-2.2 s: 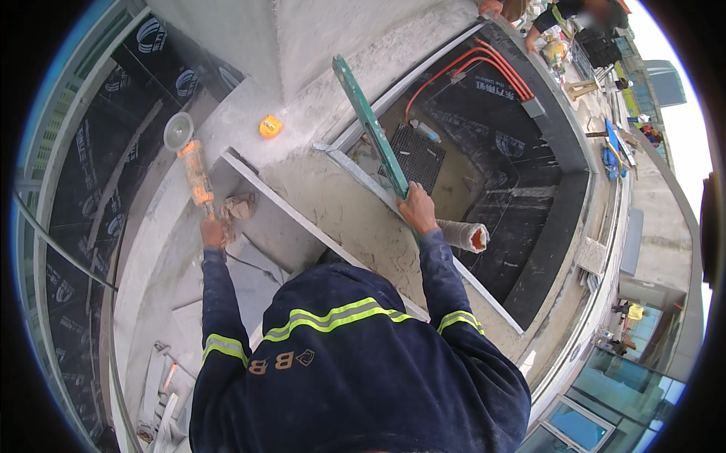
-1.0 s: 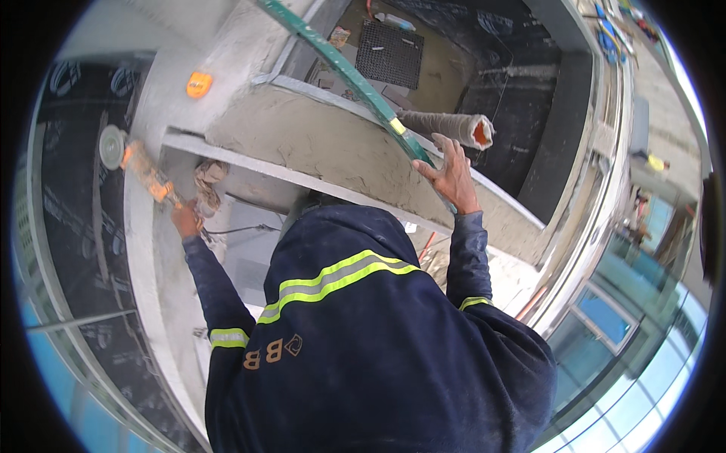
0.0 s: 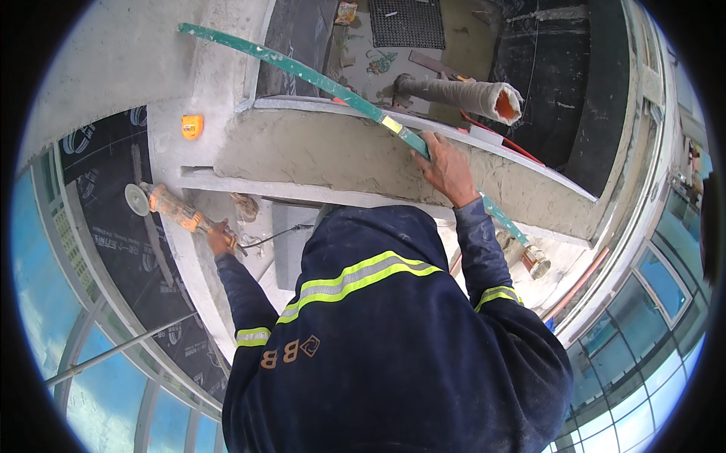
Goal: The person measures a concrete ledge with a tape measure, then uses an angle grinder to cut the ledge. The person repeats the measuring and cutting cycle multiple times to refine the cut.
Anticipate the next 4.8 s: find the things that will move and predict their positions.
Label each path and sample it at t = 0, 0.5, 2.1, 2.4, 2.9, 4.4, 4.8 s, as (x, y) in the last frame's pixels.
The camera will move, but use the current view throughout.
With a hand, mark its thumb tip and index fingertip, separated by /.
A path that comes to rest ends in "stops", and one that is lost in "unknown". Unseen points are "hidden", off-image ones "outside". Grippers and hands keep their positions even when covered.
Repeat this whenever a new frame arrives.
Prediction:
orange angle grinder: (174, 210) (175, 209) (175, 210) (174, 208) (176, 207) (132, 156) (153, 37)
long green spirit level: (377, 116) (372, 108) (392, 89) (391, 87) (390, 81) (399, 99) (399, 99)
power cord with taped plug: (272, 237) (274, 237) (275, 239) (275, 236) (274, 237) (276, 242) (290, 237)
left hand: (225, 219)/(223, 223) (227, 220)/(224, 224) (226, 222)/(224, 226) (225, 220)/(224, 224) (227, 218)/(226, 222) (260, 154)/(244, 155) (245, 187)/(244, 161)
right hand: (417, 156)/(425, 140) (420, 155)/(425, 139) (420, 150)/(442, 140) (422, 153)/(443, 141) (426, 153)/(452, 130) (196, 61)/(212, 37) (220, 6)/outside

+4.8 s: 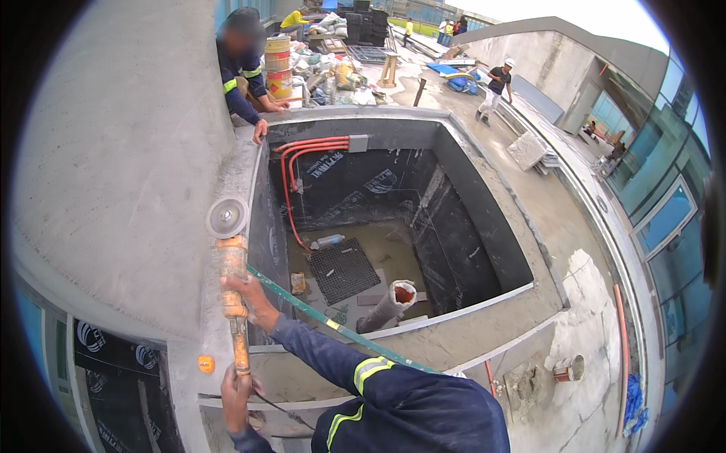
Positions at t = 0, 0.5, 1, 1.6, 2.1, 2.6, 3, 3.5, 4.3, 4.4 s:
orange angle grinder: (233, 283) (219, 251) (199, 229) (210, 211) (204, 203) (201, 152) (201, 152) hidden hidden hidden
power cord with taped plug: (286, 412) (271, 401) (274, 409) (239, 383) (250, 358) (269, 317) (286, 341) (252, 383) (169, 422) (172, 411)
left hand: (251, 376)/(249, 369) (305, 425)/(297, 414) (284, 432)/(291, 435) (242, 417)/(255, 423) (248, 387)/(254, 393) (269, 381)/(272, 385) (282, 396)/(287, 398) (241, 407)/(250, 413) (107, 368)/(119, 373) (103, 344)/(114, 352)
right hand: (226, 280)/(225, 273) (216, 251)/(216, 251) (223, 216)/(221, 217) (233, 186)/(229, 188) (241, 170)/(231, 176) (214, 350)/(209, 342) (217, 372)/(204, 358) (211, 373)/(204, 362) (205, 369)/(199, 356) (203, 362)/(198, 347)

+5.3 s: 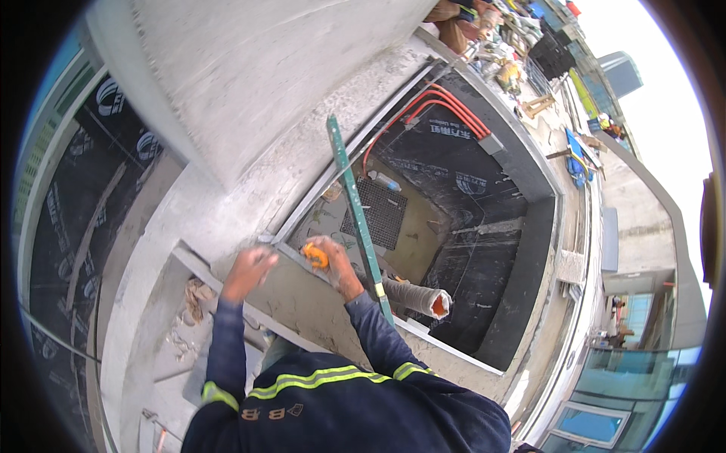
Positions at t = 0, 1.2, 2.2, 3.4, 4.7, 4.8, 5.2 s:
orange-yellow tape measure: (315, 256) (313, 264) (304, 236) (319, 247) stops
power cord with taped plug: (318, 195) (236, 301) (281, 191) (262, 233) stops
left hand: (274, 258)/(266, 270) (217, 138)/(210, 154) (272, 213)/(261, 205) (262, 226)/(264, 233) (249, 196)/(250, 201) stops
right hand: (319, 242)/(307, 242) (316, 246)/(301, 249) (311, 218)/(305, 225) (318, 243)/(324, 246) stops

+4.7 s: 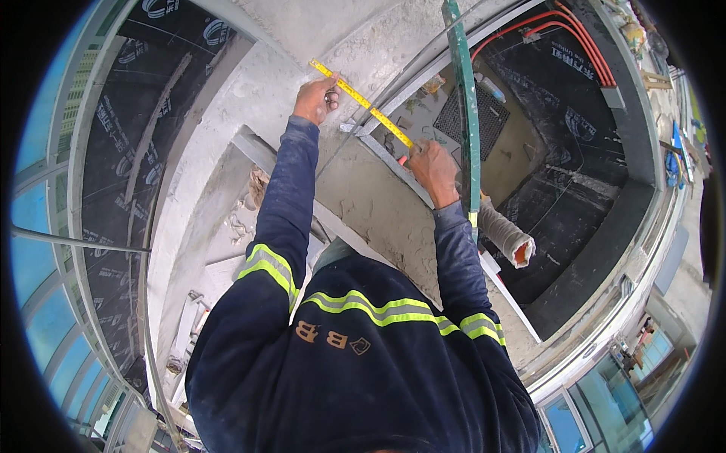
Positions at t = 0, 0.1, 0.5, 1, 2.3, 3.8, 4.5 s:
orange-yellow tape measure: (417, 153) (417, 151) (420, 155) (415, 156) (540, 228) (535, 61) (534, 59)
power cord with taped plug: (352, 134) (352, 134) (352, 134) (352, 134) (290, 188) (375, 79) (368, 82)
left hand: (336, 75)/(337, 80) (336, 75)/(337, 81) (337, 77)/(340, 82) (331, 81)/(334, 87) (337, 29)/(336, 62) outside outside/(377, 1)
right hand: (415, 147)/(419, 151) (413, 148)/(417, 150) (416, 149)/(418, 152) (413, 154)/(419, 157) (541, 217)/(534, 215) (533, 63)/(532, 61) (533, 59)/(531, 57)

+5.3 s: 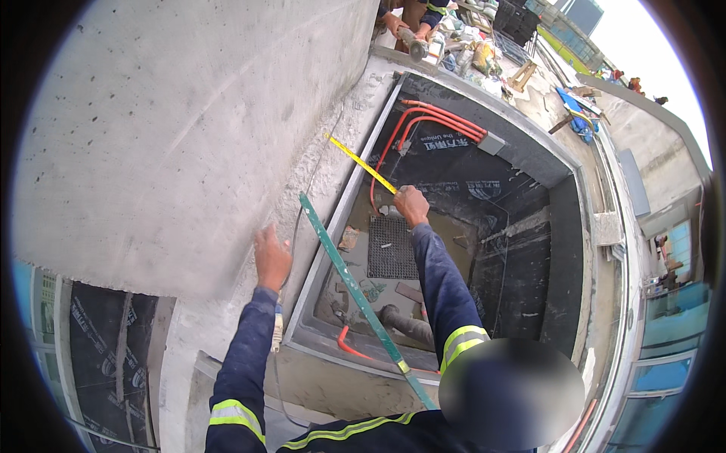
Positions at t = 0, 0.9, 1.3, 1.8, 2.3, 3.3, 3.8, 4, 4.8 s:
orange-yellow tape measure: (403, 197) (403, 214) (407, 220) (411, 223) (412, 223) (419, 240) (423, 239) (433, 234) (441, 273)
power cord with taped plug: (277, 323) (270, 287) (272, 289) stops
left hand: (288, 240)/(277, 220) (317, 269)/(303, 260) (317, 268)/(305, 260) stops
right hand: (403, 191)/(407, 193) (403, 212)/(406, 213) (406, 219)/(409, 219) (400, 212)/(413, 221) (402, 211)/(416, 222) (404, 230)/(420, 240) (423, 236)/(427, 237) (432, 232)/(436, 232) (438, 268)/(443, 268)

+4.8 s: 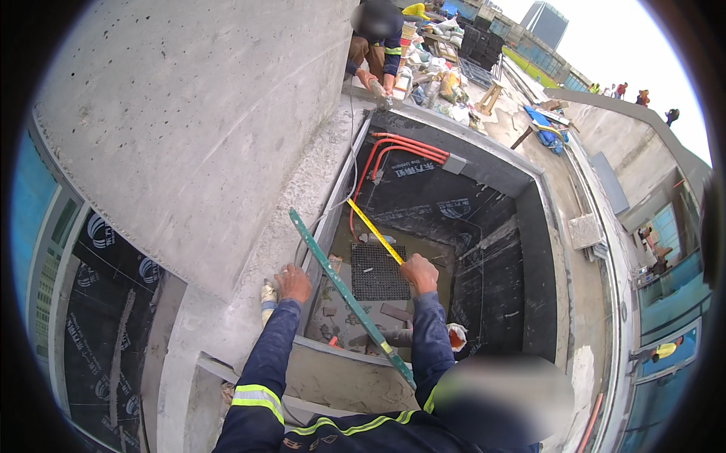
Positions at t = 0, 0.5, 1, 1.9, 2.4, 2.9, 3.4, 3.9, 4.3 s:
orange-yellow tape measure: (408, 270) (396, 264) (390, 273) (399, 282) (406, 293) (386, 274) (363, 252) (368, 279) (399, 311)
power cord with taped plug: (269, 300) (273, 299) (267, 301) (268, 300) (265, 293) (261, 289) (283, 245) (276, 238) (280, 238)
left hand: (307, 276)/(296, 272) (311, 275)/(300, 270) (306, 277)/(295, 272) (308, 274)/(296, 270) (303, 262)/(284, 264) (287, 262)/(281, 262) (282, 254)/(277, 251) (272, 256)/(267, 258) (278, 257)/(269, 254)
right hand: (405, 264)/(410, 265) (390, 261)/(394, 261) (387, 269)/(392, 271) (396, 277)/(401, 278) (403, 287)/(407, 289) (386, 270)/(390, 271) (352, 242)/(357, 247) (360, 267)/(358, 276) (391, 307)/(393, 303)

